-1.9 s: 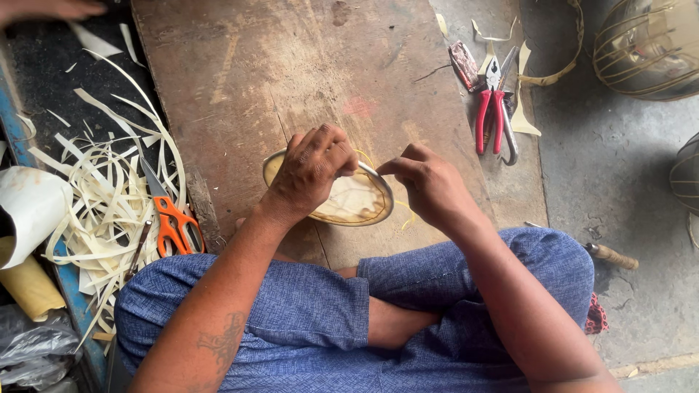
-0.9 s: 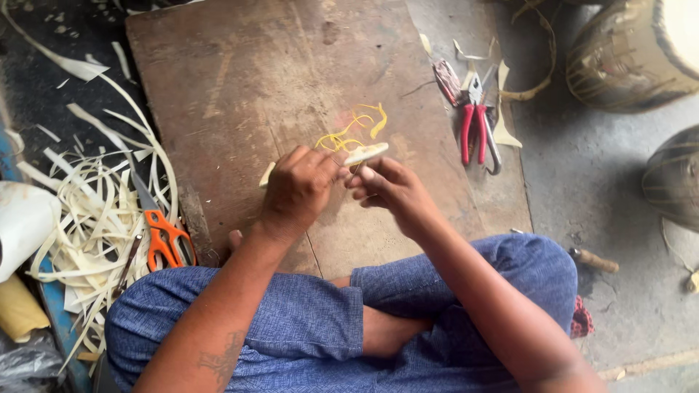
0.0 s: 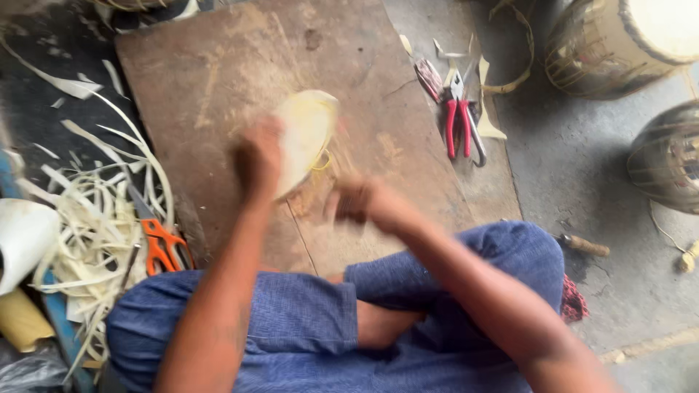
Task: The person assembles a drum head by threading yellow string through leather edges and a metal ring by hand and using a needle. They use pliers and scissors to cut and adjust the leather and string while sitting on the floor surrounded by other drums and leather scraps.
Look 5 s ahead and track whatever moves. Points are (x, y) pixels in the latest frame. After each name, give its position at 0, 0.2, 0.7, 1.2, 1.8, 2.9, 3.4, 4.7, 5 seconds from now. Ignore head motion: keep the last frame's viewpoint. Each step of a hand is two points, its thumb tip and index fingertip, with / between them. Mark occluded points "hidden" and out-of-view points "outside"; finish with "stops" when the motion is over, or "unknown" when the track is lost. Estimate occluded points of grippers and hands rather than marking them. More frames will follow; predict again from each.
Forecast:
round leather drum head: (299, 142) (285, 149) (288, 150) (292, 153) (182, 124) (304, 169) (283, 185) (306, 176) (308, 178)
yellow string: (322, 164) (333, 141) (361, 153) (339, 143) (336, 95) (346, 187) (419, 172) (391, 210) (393, 217)
long metal needle: hidden hidden hidden hidden hidden hidden (492, 126) (361, 168) (359, 176)
left hand: (278, 136)/(279, 131) (258, 122)/(249, 118) (268, 120)/(262, 117) (276, 124)/(271, 122) (126, 109)/(127, 102) (268, 126)/(274, 117) (309, 152)/(320, 155) (351, 216)/(344, 166) (352, 215)/(343, 168)
right hand: (337, 209)/(332, 215) (352, 206)/(344, 186) (408, 161)/(397, 162) (396, 157)/(389, 154) (514, 103)/(507, 97) (352, 204)/(349, 201) (496, 159)/(491, 149) (371, 186)/(363, 180) (367, 188)/(362, 192)

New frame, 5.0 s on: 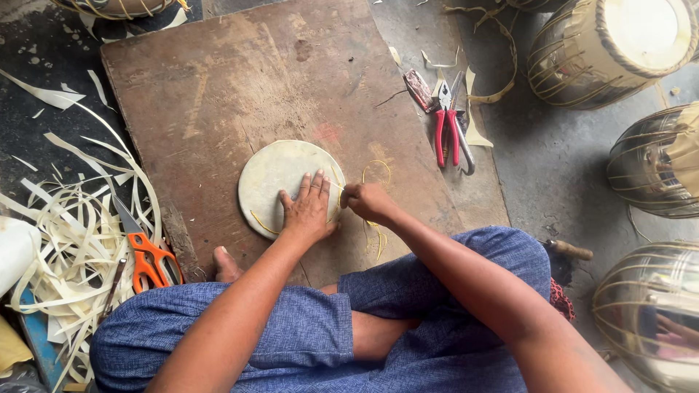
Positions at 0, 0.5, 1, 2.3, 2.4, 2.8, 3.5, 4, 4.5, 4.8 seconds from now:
round leather drum head: (291, 190) (288, 174) (286, 175) (289, 177) (293, 175) (304, 179) (308, 181) (301, 179) stops
yellow string: (376, 227) (368, 230) (383, 170) (366, 226) (382, 176) (396, 184) (381, 231) (383, 184) (386, 231) (383, 160)
long metal needle: (341, 188) (337, 190) hidden (337, 195) (328, 183) (328, 186) hidden hidden (357, 178) (359, 169)
left hand: (335, 227)/(325, 179) (317, 215)/(325, 177) (328, 194)/(324, 186) (328, 200)/(324, 199) (330, 201)/(327, 200) (332, 214)/(332, 211) (335, 218)/(332, 214) (330, 215)/(328, 216) (327, 209)/(327, 210) (328, 208)/(327, 209)
right hand: (350, 200)/(345, 203) (346, 204)/(339, 205) (338, 192)/(337, 193) (356, 207)/(356, 204) (346, 198)/(347, 192) (335, 201)/(346, 196) (364, 190)/(365, 195) (439, 130)/(434, 128) (359, 195)/(360, 191) (425, 125)/(417, 130)

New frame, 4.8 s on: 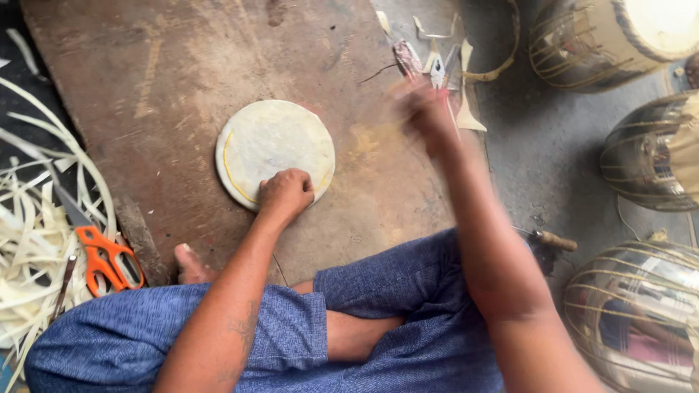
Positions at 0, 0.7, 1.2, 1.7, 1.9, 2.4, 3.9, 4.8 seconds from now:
round leather drum head: (275, 155) (272, 157) (275, 157) (277, 153) (275, 152) (258, 153) (268, 157) (269, 153)
yellow string: (369, 140) (359, 186) (352, 189) (354, 192) (356, 206) (317, 222) (311, 206) (324, 214)
long metal needle: (342, 147) (347, 121) hidden hidden hidden hidden hidden hidden
left hand: (308, 190)/(307, 190) (307, 191)/(307, 192) (311, 199)/(310, 195) (314, 186)/(315, 184) (313, 181)/(318, 179) (308, 179)/(303, 177) (304, 197)/(303, 194) (306, 191)/(307, 190)
right hand: (416, 102)/(408, 108) (369, 144)/(355, 139) (331, 179)/(328, 173) (342, 187)/(336, 191) (339, 187)/(332, 191) (348, 192)/(341, 190) (411, 136)/(410, 143) (317, 169)/(324, 184)

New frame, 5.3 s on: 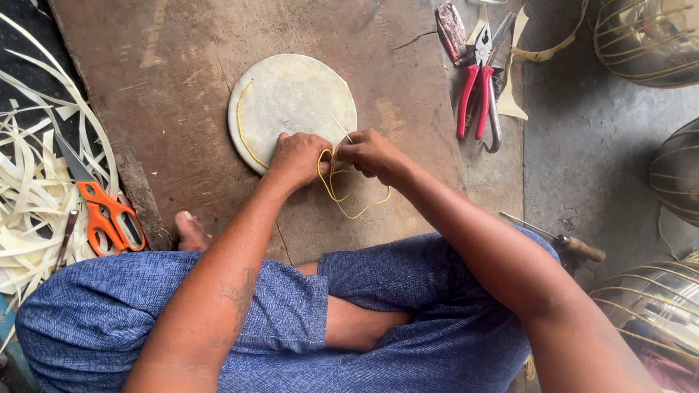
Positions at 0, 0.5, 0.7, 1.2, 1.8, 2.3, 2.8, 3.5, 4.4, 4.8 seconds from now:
round leather drum head: (292, 116) (291, 117) (292, 119) (293, 117) (292, 116) (287, 115) (281, 114) (283, 113) (305, 124) (277, 120)
yellow string: (341, 194) (343, 194) (402, 118) (389, 145) (377, 179) (395, 177) (378, 166) (355, 188) (377, 180) (397, 146)
long metal needle: (343, 130) (339, 134) (342, 130) (350, 118) (359, 104) (372, 98) (372, 110) (338, 150) (406, 43) (382, 65)
left hand: (327, 166)/(327, 161) (329, 166)/(326, 161) (325, 167)/(325, 164) (323, 166)/(325, 164) (325, 165)/(323, 165) (329, 158)/(325, 154) (325, 147)/(325, 149) (334, 147)/(327, 149) (330, 167)/(328, 167) (309, 159)/(307, 158)
right hand: (340, 150)/(341, 155) (337, 149)/(341, 157) (424, 89)/(418, 88) (375, 123)/(381, 109) (357, 114)/(355, 131) (367, 123)/(368, 136) (374, 136)/(371, 127) (351, 159)/(356, 155) (394, 71)/(389, 79) (521, 118)/(514, 114)

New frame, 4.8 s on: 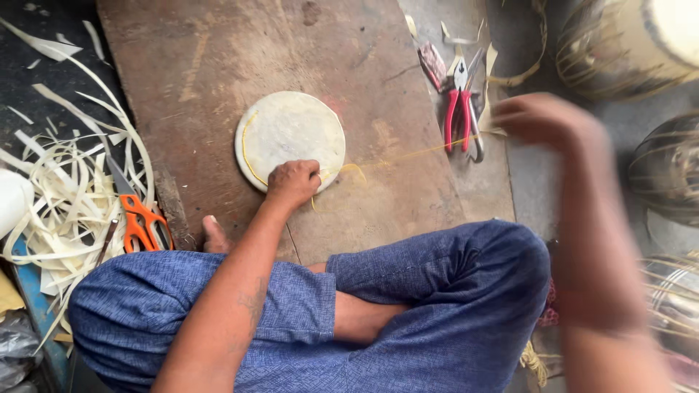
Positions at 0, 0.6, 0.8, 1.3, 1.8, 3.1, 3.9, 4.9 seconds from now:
round leather drum head: (289, 143) (291, 143) (290, 145) (286, 143) (288, 144) (288, 137) (276, 141) (268, 156)
yellow string: (393, 159) (343, 210) (340, 219) (338, 220) (381, 233) (418, 147) (381, 193) (270, 214)
long metal needle: (376, 94) (343, 125) (343, 124) (327, 134) (350, 121) (433, 58) (356, 138) (287, 139)
left hand: (317, 175)/(315, 175) (321, 177)/(318, 175) (323, 178)/(322, 173) (320, 178)/(327, 172) (324, 178)/(320, 174) (334, 169)/(327, 147) (273, 94)/(266, 88) (261, 125)/(262, 109)
right hand: (496, 128)/(491, 127) (347, 145)/(353, 135) (341, 141)/(348, 137) (321, 148)/(328, 158) (353, 148)/(352, 152) (424, 81)/(422, 91) (381, 164)/(373, 150) (301, 160)/(304, 162)

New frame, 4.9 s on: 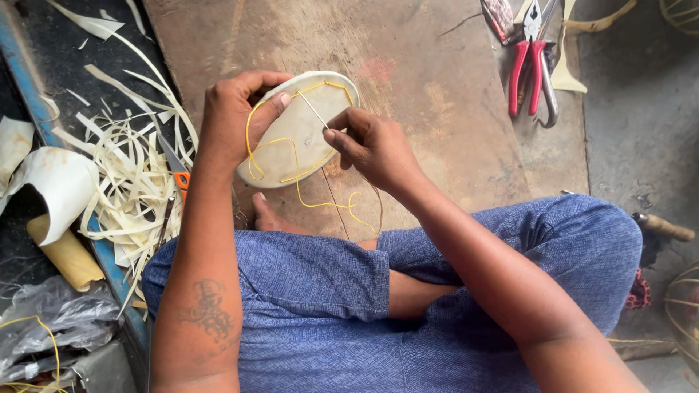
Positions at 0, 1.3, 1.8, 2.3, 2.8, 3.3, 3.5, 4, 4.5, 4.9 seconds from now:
round leather drum head: (295, 131) (337, 130) (350, 147) (346, 153) (338, 156) (332, 163) (338, 173) (335, 169) (332, 191) (330, 159)
yellow string: (298, 191) (312, 220) (313, 226) (323, 191) (299, 200) (369, 99) (310, 195) (407, 129) (372, 151) (386, 125)
long metal needle: (313, 111) (347, 120) (351, 113) hidden hidden hidden (355, 137) (359, 161) (362, 185) (364, 205)
left hand: (286, 97)/(287, 80) (339, 134)/(331, 125) (348, 158)/(349, 142) (354, 137)/(362, 142) (328, 147)/(334, 143) (329, 162)/(329, 150) (332, 168)/(330, 154) (333, 161)/(342, 141) (314, 190)/(335, 186) (309, 194)/(335, 197)
right hand: (328, 134)/(332, 137) (352, 155)/(358, 154) (381, 138)/(385, 134) (437, 55)/(435, 61) (391, 141)/(381, 140) (516, 78)/(509, 63) (363, 159)/(356, 149) (448, 89)/(449, 82) (410, 161)/(391, 154) (397, 207)/(380, 201)

